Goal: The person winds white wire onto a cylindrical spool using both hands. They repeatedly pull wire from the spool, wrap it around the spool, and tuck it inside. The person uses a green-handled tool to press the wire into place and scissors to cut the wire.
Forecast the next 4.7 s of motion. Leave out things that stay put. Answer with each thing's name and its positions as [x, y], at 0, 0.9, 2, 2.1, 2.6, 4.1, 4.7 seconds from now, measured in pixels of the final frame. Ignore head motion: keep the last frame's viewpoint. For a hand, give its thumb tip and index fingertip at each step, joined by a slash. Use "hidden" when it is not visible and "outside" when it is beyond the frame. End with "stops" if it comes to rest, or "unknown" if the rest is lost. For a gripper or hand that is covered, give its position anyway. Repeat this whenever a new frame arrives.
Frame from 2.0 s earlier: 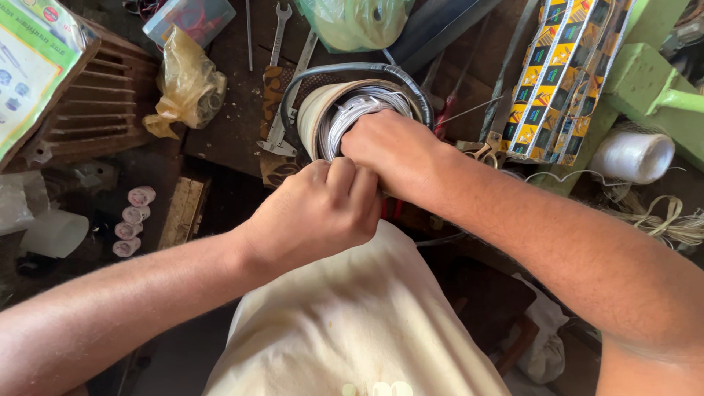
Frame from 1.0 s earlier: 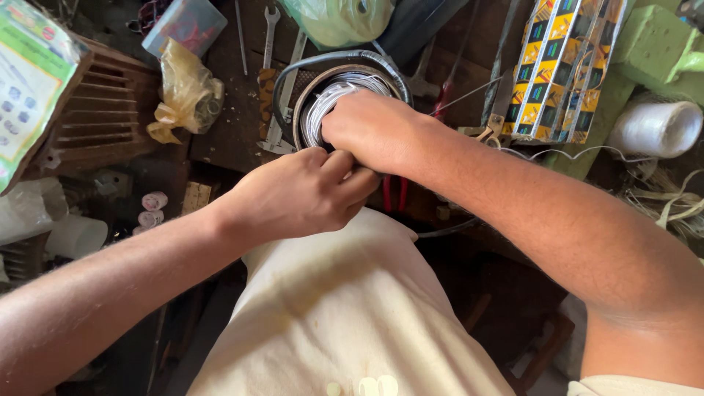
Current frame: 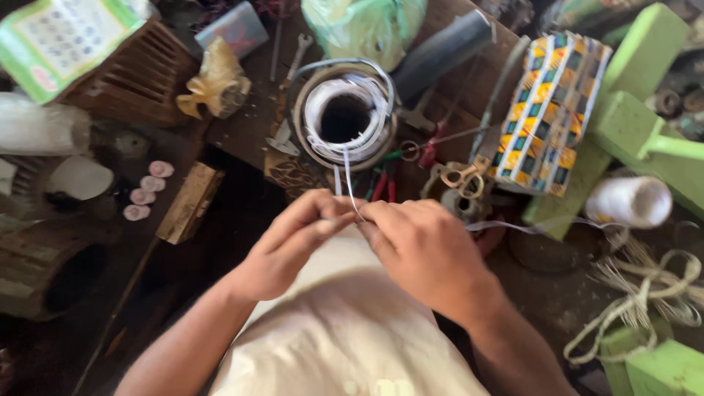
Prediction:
white binding strip: [350, 187] [337, 194] [388, 206] [389, 203] [392, 196] [352, 115] [340, 155]
left hand: [328, 227]/[332, 226] [332, 207]/[353, 214] [313, 186]/[339, 148] [312, 186]/[339, 148] [318, 182]/[351, 154] [316, 188]/[335, 155] [323, 187]/[329, 169]
right hand: [371, 234]/[375, 222] [339, 193]/[335, 198] [395, 126]/[398, 121] [387, 128]/[389, 123] [387, 122]/[393, 121] [376, 110]/[379, 101] [363, 115]/[349, 100]

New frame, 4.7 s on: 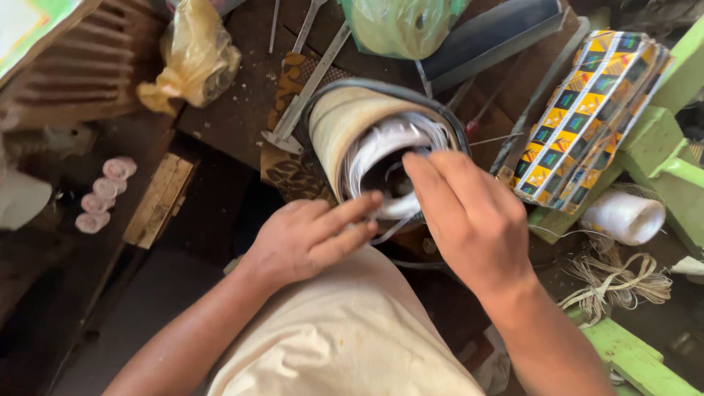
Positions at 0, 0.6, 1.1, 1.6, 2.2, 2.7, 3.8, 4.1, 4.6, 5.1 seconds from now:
cylindrical motor stator with white windings: [374, 148] [377, 114] [378, 121] [374, 123] [371, 144] [368, 156] [369, 161] [363, 159] [372, 163] [384, 167]
white binding strip: [394, 229] [499, 144] [493, 149] [441, 193] [387, 240] [386, 239] [384, 237] [388, 235] [391, 244] [388, 241]
left hand: [351, 233]/[367, 224] [362, 232]/[379, 216] [379, 227]/[384, 215] [355, 237]/[380, 219] [354, 236]/[356, 240] [357, 244]/[365, 239] [357, 243]/[367, 234] [356, 247]/[366, 236] [369, 251]/[376, 236] [365, 246]/[375, 226]
right hand: [425, 173]/[414, 157] [422, 190]/[410, 162] [426, 207]/[410, 179] [419, 209]/[405, 190] [396, 195]/[396, 195] [400, 187]/[402, 183] [396, 178]/[399, 177] stops

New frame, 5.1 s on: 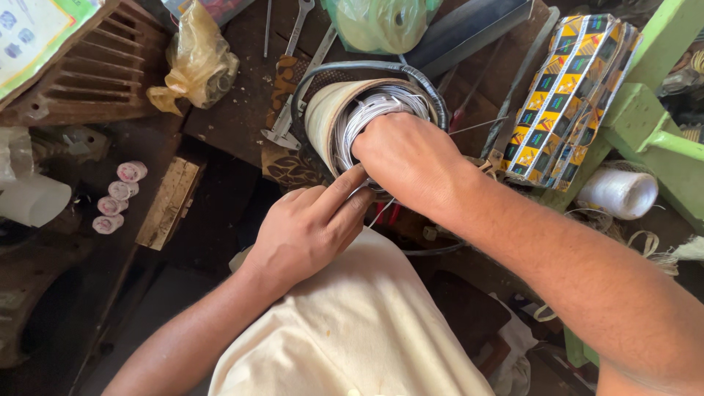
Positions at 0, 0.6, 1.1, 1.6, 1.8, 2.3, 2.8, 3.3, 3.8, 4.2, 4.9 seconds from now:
cylindrical motor stator with white windings: [363, 123] [362, 125] [361, 121] [363, 123] [362, 122] [361, 120] [359, 122] [358, 118] [360, 108] [371, 126] [385, 137]
white binding strip: [381, 213] [380, 209] [419, 222] [427, 226] [421, 225] [384, 202] [415, 209] [418, 205] [422, 213] [401, 192] [457, 231]
left hand: [358, 213]/[365, 192] [352, 205]/[353, 192] [351, 194]/[351, 197] [349, 197]/[348, 205] [355, 194]/[352, 205] [359, 191]/[358, 196] [357, 197]/[362, 189] [359, 200]/[354, 201] [362, 197]/[372, 190] [367, 201]/[384, 186] [388, 184]/[401, 170]
right hand: [382, 156]/[382, 154] [377, 157]/[375, 155] [380, 165]/[381, 164] [374, 166]/[374, 164] [366, 166]/[368, 165] [374, 168]/[372, 164] [369, 157]/[366, 157] [369, 157]/[364, 158] [372, 152]/[366, 152] [403, 205]/[417, 201] [501, 269]/[478, 272]

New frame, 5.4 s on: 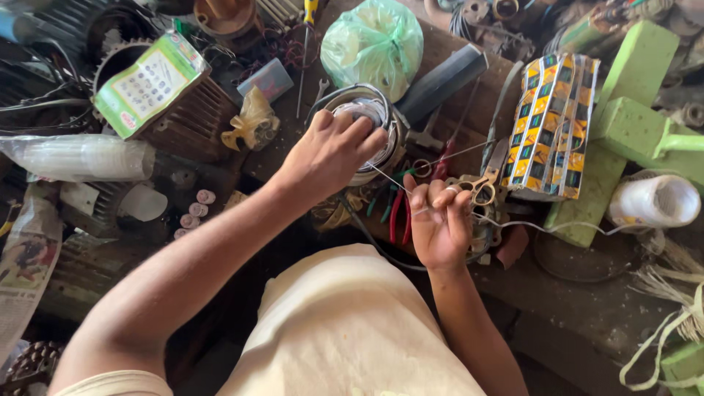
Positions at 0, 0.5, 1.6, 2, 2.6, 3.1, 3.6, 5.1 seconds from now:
white binding strip: [389, 178] [377, 192] [376, 192] [361, 189] [360, 176] [368, 179] [363, 171] [348, 191]
brass-handled scissors: [485, 185] [485, 185] [485, 185] [485, 185] [485, 185] [485, 185] [485, 185] [401, 217]
left hand: [364, 147]/[375, 133] [375, 70]/[373, 60] [359, 206]/[358, 209] [371, 234]/[366, 232] [344, 212]/[348, 196] [315, 166]/[309, 180] [296, 183]/[302, 165] [339, 214]/[336, 213]
right hand: [468, 194]/[440, 207] [428, 210]/[419, 224] [438, 283]/[436, 296] [385, 206]/[376, 205] [367, 210]/[368, 200] [411, 153]/[406, 170] [499, 134]/[503, 140] [453, 224]/[418, 255]

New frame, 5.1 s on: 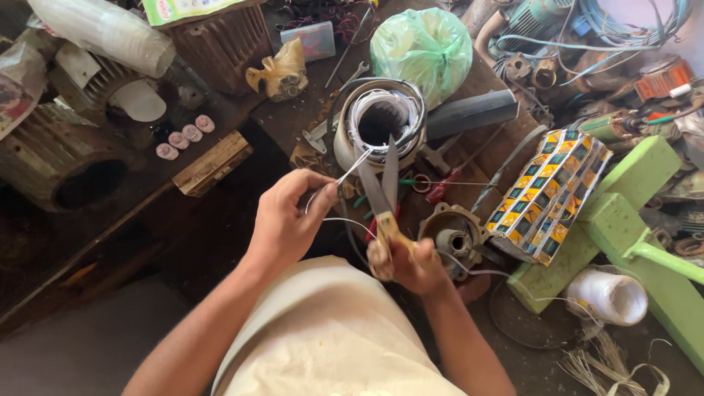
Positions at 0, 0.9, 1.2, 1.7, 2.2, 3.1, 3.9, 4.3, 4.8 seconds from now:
white binding strip: [350, 171] [343, 222] [410, 233] [445, 222] [485, 160] [413, 140] [463, 169] [447, 120] [394, 140]
brass-handled scissors: [386, 218] [468, 190] [446, 172] stops
left hand: [333, 188]/[329, 186] [320, 219]/[327, 217] [395, 221]/[395, 208] [424, 148]/[393, 135] [373, 177]/[352, 149] [372, 173]/[368, 153] [393, 170]/[373, 162] [396, 160]/[377, 158] [398, 172]/[386, 130]
right hand: [431, 243]/[387, 259] [464, 185]/[453, 183] [447, 211]/[420, 209] [504, 190]/[482, 191] [466, 171]/[442, 171] [405, 140]/[414, 118] [404, 128]/[404, 101] [463, 138]/[459, 120] [411, 136]/[413, 133]

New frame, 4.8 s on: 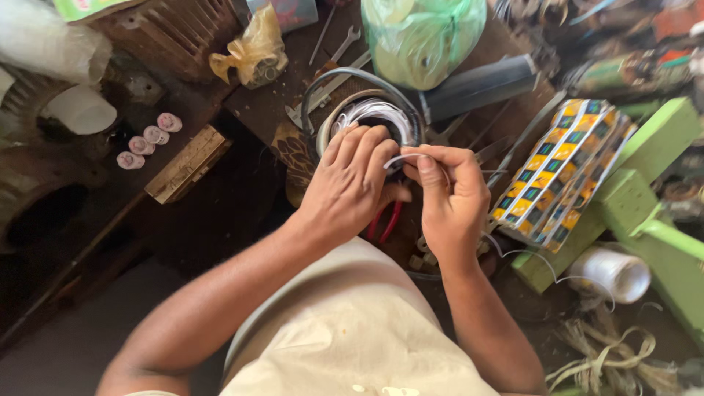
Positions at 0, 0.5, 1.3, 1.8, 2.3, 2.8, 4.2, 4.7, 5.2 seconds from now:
cylindrical motor stator with white windings: [365, 134] [362, 137] [365, 142] [362, 135] [362, 137] [360, 140] [358, 145] [350, 133] [358, 126]
white binding strip: [405, 158] [385, 145] [442, 129] hidden hidden hidden hidden [357, 136] [375, 141]
left hand: [409, 193]/[394, 145] [353, 184]/[351, 165] [356, 207]/[335, 176] [355, 202]/[334, 174] [355, 204]/[334, 176] [353, 204]/[335, 176] [336, 200]/[345, 176] [343, 180]/[337, 165] [368, 145]/[359, 134]
right hand: [427, 155]/[428, 149] [410, 144]/[408, 132] [394, 162]/[389, 141] [392, 178]/[385, 150] [399, 185]/[385, 155] [395, 191]/[380, 167] [384, 168]/[386, 170] [380, 134]/[378, 122] [391, 149]/[393, 136]

